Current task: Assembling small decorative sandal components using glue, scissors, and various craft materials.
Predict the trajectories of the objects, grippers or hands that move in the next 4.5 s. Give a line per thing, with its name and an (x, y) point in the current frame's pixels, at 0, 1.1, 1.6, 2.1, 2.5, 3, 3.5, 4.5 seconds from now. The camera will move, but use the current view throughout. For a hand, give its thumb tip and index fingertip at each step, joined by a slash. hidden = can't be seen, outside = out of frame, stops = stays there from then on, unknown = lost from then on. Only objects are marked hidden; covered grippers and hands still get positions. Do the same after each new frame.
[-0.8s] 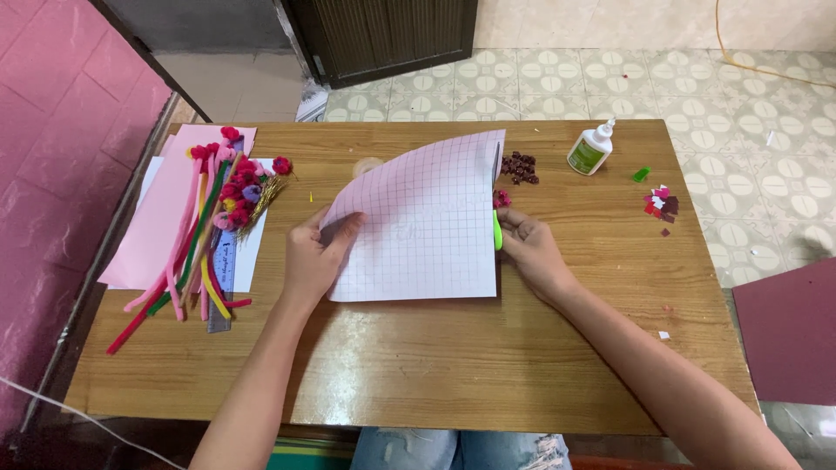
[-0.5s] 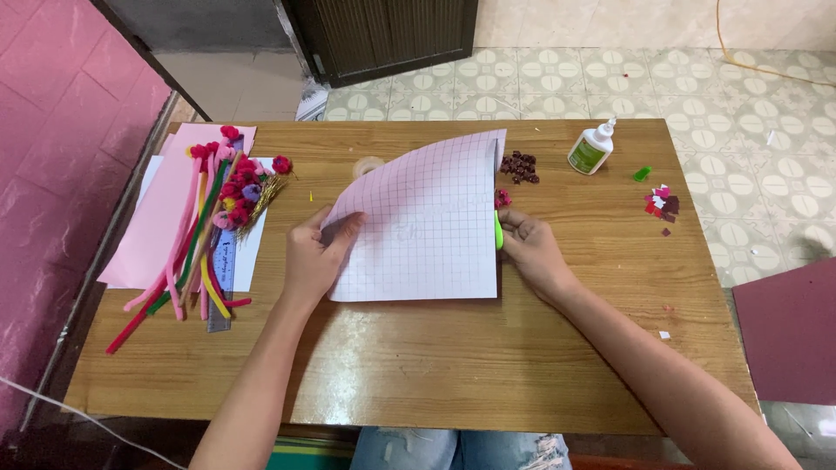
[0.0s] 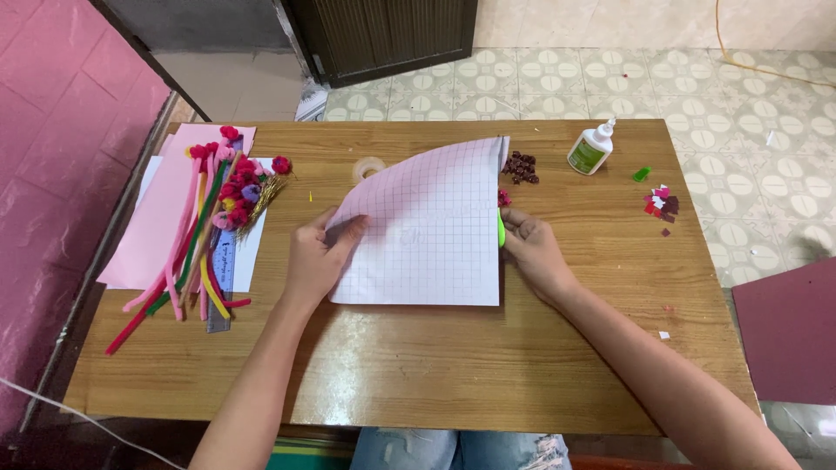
grid-backed paper sheet: (423, 232) (319, 294) stops
green-handled scissors: (500, 219) (479, 226) (414, 320) (417, 324) (417, 321) (426, 315) stops
pink paper strip: hidden (491, 172) (491, 172) (496, 166) (483, 184) (466, 197) (475, 217) (456, 236)
left hand: (369, 225)/(361, 237) (273, 290)/(259, 307) (291, 255)/(248, 235) (477, 207)/(458, 205) (473, 208)/(462, 207) (470, 206)/(464, 205) (478, 234)/(473, 226) (459, 224)/(470, 212)
right hand: (484, 223)/(478, 215) (477, 243)/(473, 233) (437, 313)/(432, 307) (452, 315)/(438, 316) (443, 316)/(436, 315) (487, 234)/(487, 219) (475, 246)/(479, 234) (483, 234)/(477, 225)

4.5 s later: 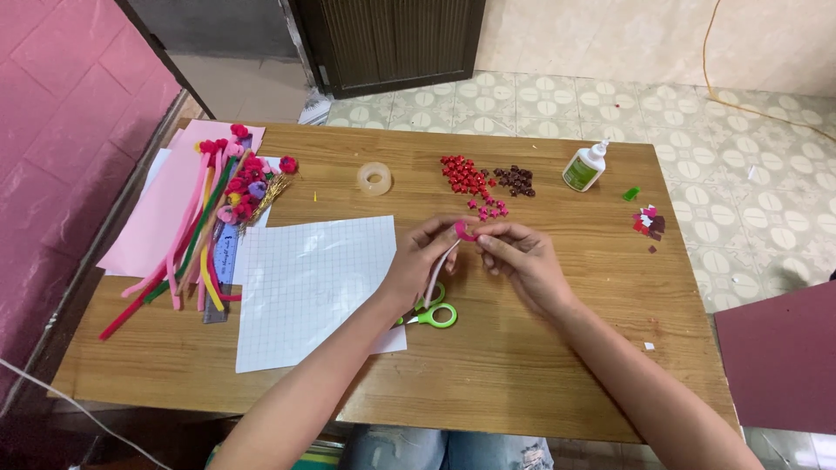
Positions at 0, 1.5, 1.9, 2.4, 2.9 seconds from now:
pink paper strip: (457, 238) (470, 228) (474, 237) (480, 230) (479, 229)
left hand: (460, 227)/(471, 218) (465, 228)/(462, 216) (470, 237)/(472, 224) (475, 239)/(475, 224) (477, 239)/(477, 218)
right hand: (482, 239)/(476, 230) (500, 228)/(490, 220) (481, 237)/(479, 226) (492, 232)/(491, 224) (493, 230)/(493, 225)

